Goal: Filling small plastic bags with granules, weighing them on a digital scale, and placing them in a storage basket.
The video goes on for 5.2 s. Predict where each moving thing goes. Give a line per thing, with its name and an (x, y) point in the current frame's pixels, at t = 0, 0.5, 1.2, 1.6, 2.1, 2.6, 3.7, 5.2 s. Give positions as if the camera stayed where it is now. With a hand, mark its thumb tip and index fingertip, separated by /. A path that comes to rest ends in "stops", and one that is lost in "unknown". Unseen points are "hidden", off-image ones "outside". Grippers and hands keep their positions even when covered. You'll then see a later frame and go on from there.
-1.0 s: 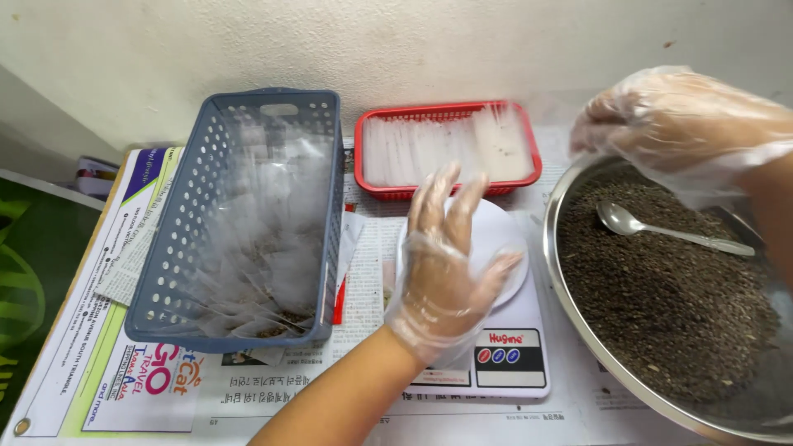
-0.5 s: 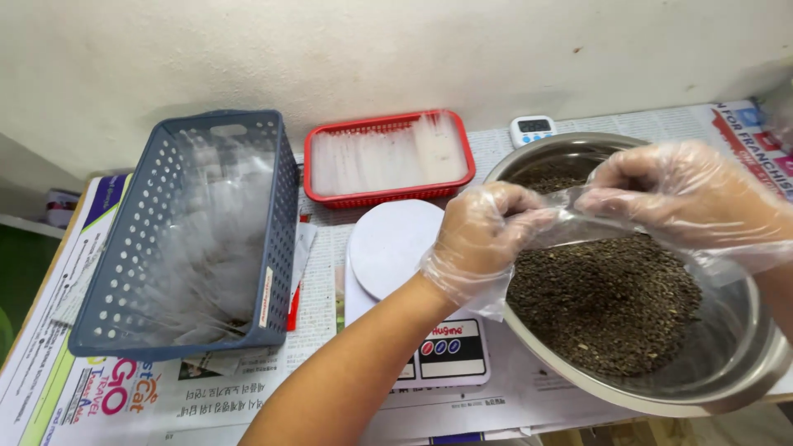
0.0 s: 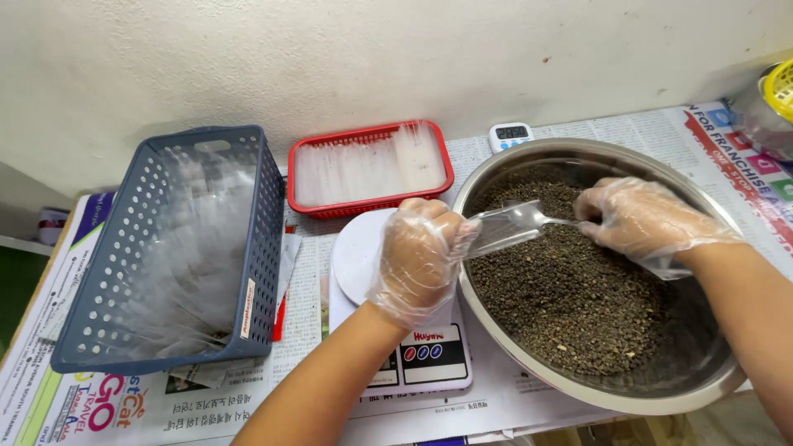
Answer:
metal spoon: (564, 222) (594, 186) (609, 190) (565, 181) (575, 128) (561, 212) (562, 218) (562, 218)
small clear plastic bag: (502, 228) (476, 220) (497, 225) (511, 206) (486, 226) (441, 232) (370, 260) (381, 253)
left hand: (473, 221)/(461, 242) (440, 223)/(427, 243) (460, 217)/(448, 261) (482, 209)/(489, 213) (468, 247)/(488, 219) (446, 254)/(453, 234) (317, 251)/(320, 228) (356, 269)/(362, 241)
right hand: (584, 231)/(581, 222) (632, 191)/(611, 182) (642, 188)/(618, 186) (589, 171)/(579, 166) (618, 99)/(609, 105) (571, 207)/(558, 194) (420, 225)/(417, 195) (415, 213)/(430, 217)

